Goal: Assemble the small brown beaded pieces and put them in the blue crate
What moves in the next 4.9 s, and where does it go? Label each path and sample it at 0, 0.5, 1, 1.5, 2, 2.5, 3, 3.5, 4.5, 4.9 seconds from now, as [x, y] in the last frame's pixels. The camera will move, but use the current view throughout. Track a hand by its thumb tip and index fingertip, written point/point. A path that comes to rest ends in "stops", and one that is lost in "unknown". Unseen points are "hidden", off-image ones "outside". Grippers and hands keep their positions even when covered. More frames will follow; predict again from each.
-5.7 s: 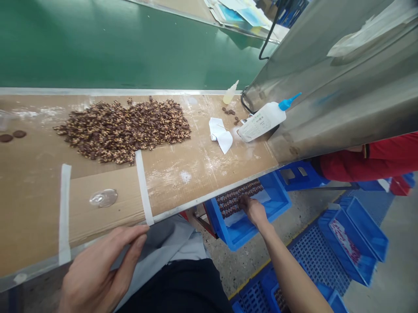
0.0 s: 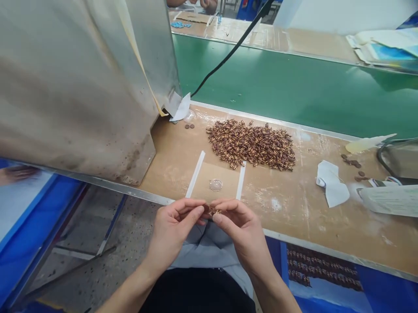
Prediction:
small brown round disc: [206, 209] [206, 218] [201, 209] [200, 203] [192, 191] [188, 193] [188, 193] [186, 194] [189, 193] [191, 195]
small brown and gold beaded piece: [213, 211] [211, 218] [251, 188] [250, 188] [220, 186] [214, 187] [214, 189] [214, 188] [215, 186] [225, 182]
left hand: [209, 206]/[207, 204] [210, 214]/[208, 220] [198, 208]/[203, 202] [197, 203]/[200, 198] [189, 190]/[193, 186] [187, 192]/[192, 189] [187, 192]/[192, 189] [185, 192]/[190, 189] [188, 192]/[192, 190] [190, 193]/[196, 191]
right hand: [214, 214]/[217, 212] [210, 218]/[213, 217] [253, 191]/[253, 188] [255, 190]/[251, 188] [226, 186]/[224, 184] [219, 186]/[215, 187] [219, 188]/[216, 189] [219, 188]/[215, 189] [221, 186]/[217, 187] [228, 183]/[231, 180]

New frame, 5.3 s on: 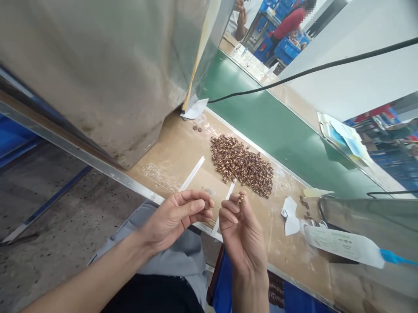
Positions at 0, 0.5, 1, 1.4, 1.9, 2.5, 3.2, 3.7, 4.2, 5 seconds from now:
small brown round disc: [207, 204] [219, 212] [217, 215] [217, 215] [214, 214] [215, 214] [217, 215] [218, 215] [222, 223] [257, 282]
small brown and gold beaded piece: [241, 198] [240, 206] [236, 213] [228, 214] [223, 214] [221, 214] [222, 216] [223, 216] [227, 221] [259, 281]
left hand: [208, 203]/[211, 200] [221, 212]/[224, 211] [221, 214]/[221, 215] [219, 212]/[217, 213] [216, 211]/[214, 212] [217, 211]/[215, 211] [219, 211]/[216, 212] [220, 209]/[216, 210] [221, 224]/[211, 244] unknown
right hand: [244, 196]/[240, 195] [244, 205]/[240, 200] [244, 210]/[240, 207] [233, 215]/[234, 212] [230, 214]/[229, 213] [228, 215]/[228, 215] [226, 218]/[227, 218] [225, 219]/[228, 219] [230, 222]/[232, 224] [286, 260]/[278, 257]

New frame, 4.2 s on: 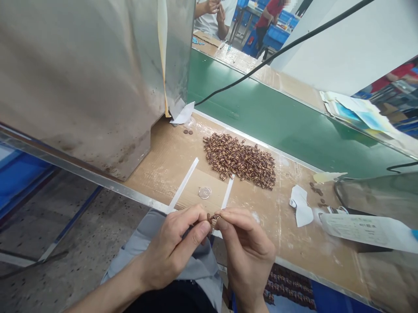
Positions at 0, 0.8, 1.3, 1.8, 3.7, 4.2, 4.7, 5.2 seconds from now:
small brown round disc: [211, 220] [273, 281] [291, 297] [284, 294] hidden hidden hidden hidden
small brown and gold beaded piece: [216, 217] [276, 280] [292, 297] [285, 294] hidden hidden hidden hidden
right hand: [219, 219]/[219, 220] [289, 252]/[282, 250] [282, 283]/[287, 289] [274, 284]/[280, 288] unknown

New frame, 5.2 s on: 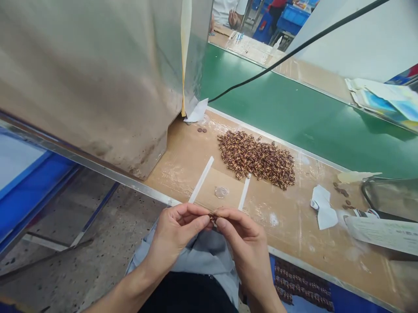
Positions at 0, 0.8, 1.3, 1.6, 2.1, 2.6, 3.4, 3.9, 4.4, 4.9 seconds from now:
small brown round disc: [211, 219] [210, 217] [200, 195] [198, 192] [198, 193] [197, 193] [207, 202] [225, 211] [225, 213] [222, 214]
small brown and gold beaded piece: [215, 218] [250, 199] [232, 195] [224, 194] [223, 195] [222, 195] [242, 195] [244, 207] [241, 210] [233, 210]
left hand: [215, 217]/[210, 216] [209, 215]/[213, 211] [199, 194]/[202, 189] [197, 190]/[201, 188] [197, 192]/[202, 190] [197, 192]/[201, 188] [209, 200]/[213, 198] [225, 211]/[228, 207] [225, 210]/[229, 213] [222, 211]/[224, 213]
right hand: [218, 220]/[217, 217] [253, 202]/[248, 200] [239, 198]/[237, 196] [231, 195]/[226, 193] [229, 195]/[224, 194] [228, 196]/[223, 195] [243, 194]/[245, 190] [247, 203]/[246, 200] [246, 207]/[244, 203] [236, 210]/[238, 206]

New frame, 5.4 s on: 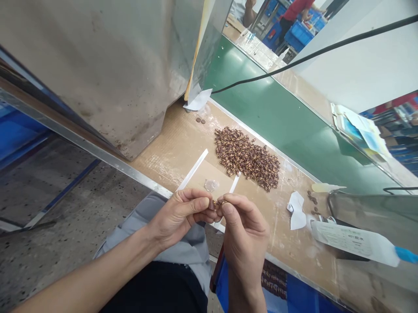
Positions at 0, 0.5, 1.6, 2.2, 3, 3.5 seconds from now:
small brown round disc: [212, 204] [212, 206] [216, 205] [258, 214] [246, 237] [240, 242]
small brown and gold beaded piece: [219, 203] [217, 206] [218, 205] [259, 213] [248, 235] [242, 240]
left hand: [213, 200]/[213, 203] [213, 201]/[212, 202] [221, 200]/[218, 201] [202, 184]/[200, 189] [230, 231]/[227, 242] [239, 242]/[222, 262]
right hand: [224, 203]/[225, 199] [223, 205]/[223, 205] [221, 209]/[221, 208] [265, 216]/[261, 214] [253, 234]/[252, 231] [250, 240]/[252, 240]

